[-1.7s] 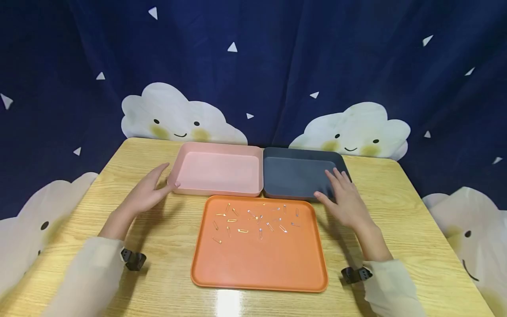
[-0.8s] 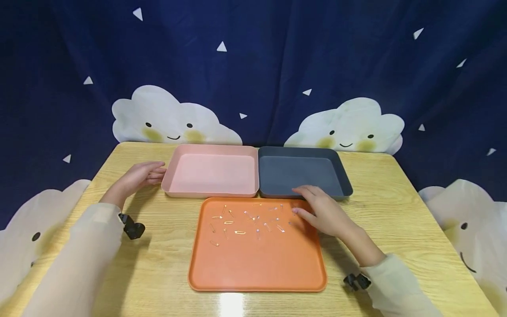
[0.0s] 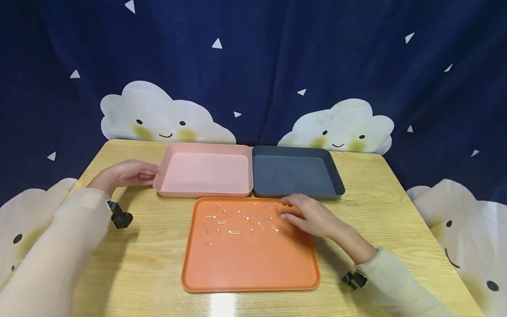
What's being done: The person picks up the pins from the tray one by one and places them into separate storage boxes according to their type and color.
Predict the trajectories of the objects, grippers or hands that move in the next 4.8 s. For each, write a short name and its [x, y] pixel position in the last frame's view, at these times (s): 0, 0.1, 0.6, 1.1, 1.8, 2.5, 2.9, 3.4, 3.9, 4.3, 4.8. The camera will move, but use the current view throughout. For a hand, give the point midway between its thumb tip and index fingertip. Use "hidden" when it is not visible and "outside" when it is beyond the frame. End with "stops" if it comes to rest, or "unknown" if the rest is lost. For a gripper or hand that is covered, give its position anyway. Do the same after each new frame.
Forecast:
silver safety pin: [274, 228] [274, 228] [274, 228] [274, 228] [272, 229] [268, 229] [263, 226] [252, 212] [243, 197] [236, 187] [230, 178]
right hand: [282, 210] [281, 211] [277, 227] [273, 232] [274, 228] [272, 228] [269, 227] [257, 210] [247, 196] [240, 187] [234, 177]

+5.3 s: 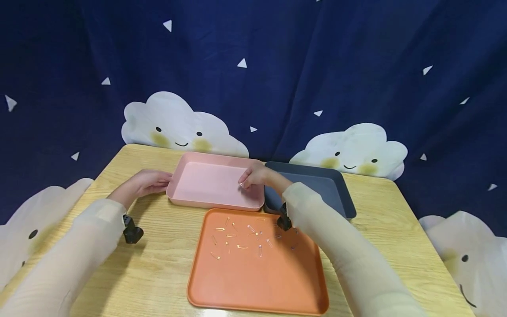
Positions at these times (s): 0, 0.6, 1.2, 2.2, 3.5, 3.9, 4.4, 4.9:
silver safety pin: [261, 249] [261, 249] [261, 249] [261, 249] [261, 249] [257, 253] [255, 258] [253, 251]
right hand: [245, 186] [241, 184] [234, 188] [239, 188] [265, 250] [261, 252] [260, 258] [259, 252]

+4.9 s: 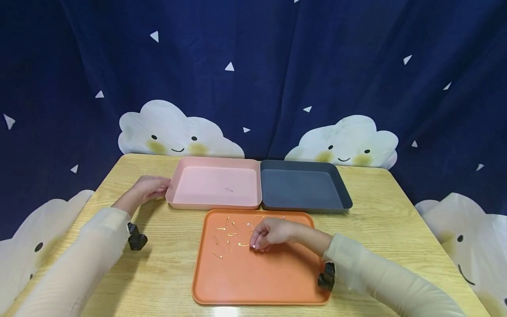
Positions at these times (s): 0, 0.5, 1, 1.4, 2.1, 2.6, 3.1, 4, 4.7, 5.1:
silver safety pin: [253, 247] [249, 236] [247, 218] [244, 204] [241, 190] [234, 185] [233, 183] [235, 184] stops
right hand: [257, 248] [253, 237] [251, 218] [249, 205] [245, 190] [238, 185] [238, 184] [237, 183] [242, 188] [252, 215]

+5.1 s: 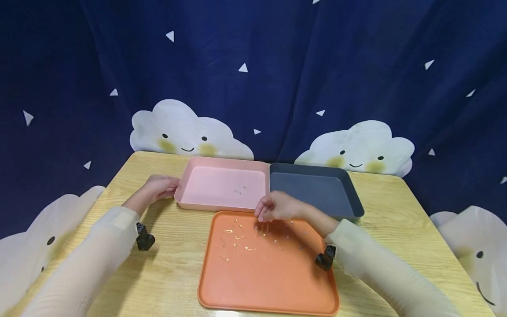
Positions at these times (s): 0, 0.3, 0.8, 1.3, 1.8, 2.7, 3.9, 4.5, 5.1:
silver safety pin: [277, 244] [277, 244] [277, 244] [277, 244] [273, 244] [272, 242] [258, 217] [247, 199] [239, 182]
right hand: [261, 218] [271, 234] [279, 244] [278, 244] [278, 243] [278, 243] [261, 214] [250, 198] [242, 180]

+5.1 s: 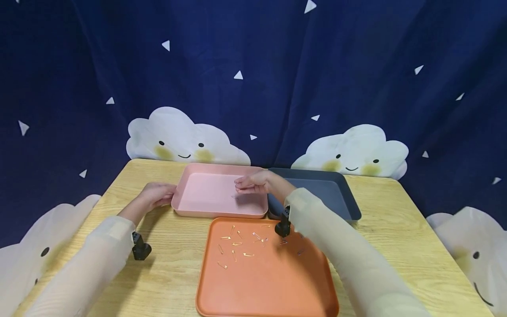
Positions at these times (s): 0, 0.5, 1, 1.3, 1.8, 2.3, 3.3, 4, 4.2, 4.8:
right hand: [239, 185] [236, 186] [237, 182] [239, 182] [246, 194] [263, 231] [271, 253] [268, 251] [265, 251] [262, 248]

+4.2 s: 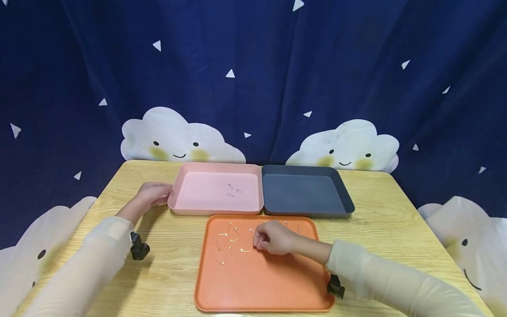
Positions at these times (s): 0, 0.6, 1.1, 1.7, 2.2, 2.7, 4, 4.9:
silver safety pin: [256, 246] [253, 243] [250, 230] [245, 214] [240, 192] [237, 184] [233, 185] [233, 185]
right hand: [261, 246] [258, 243] [254, 227] [248, 212] [245, 193] [238, 184] [239, 177] [248, 209]

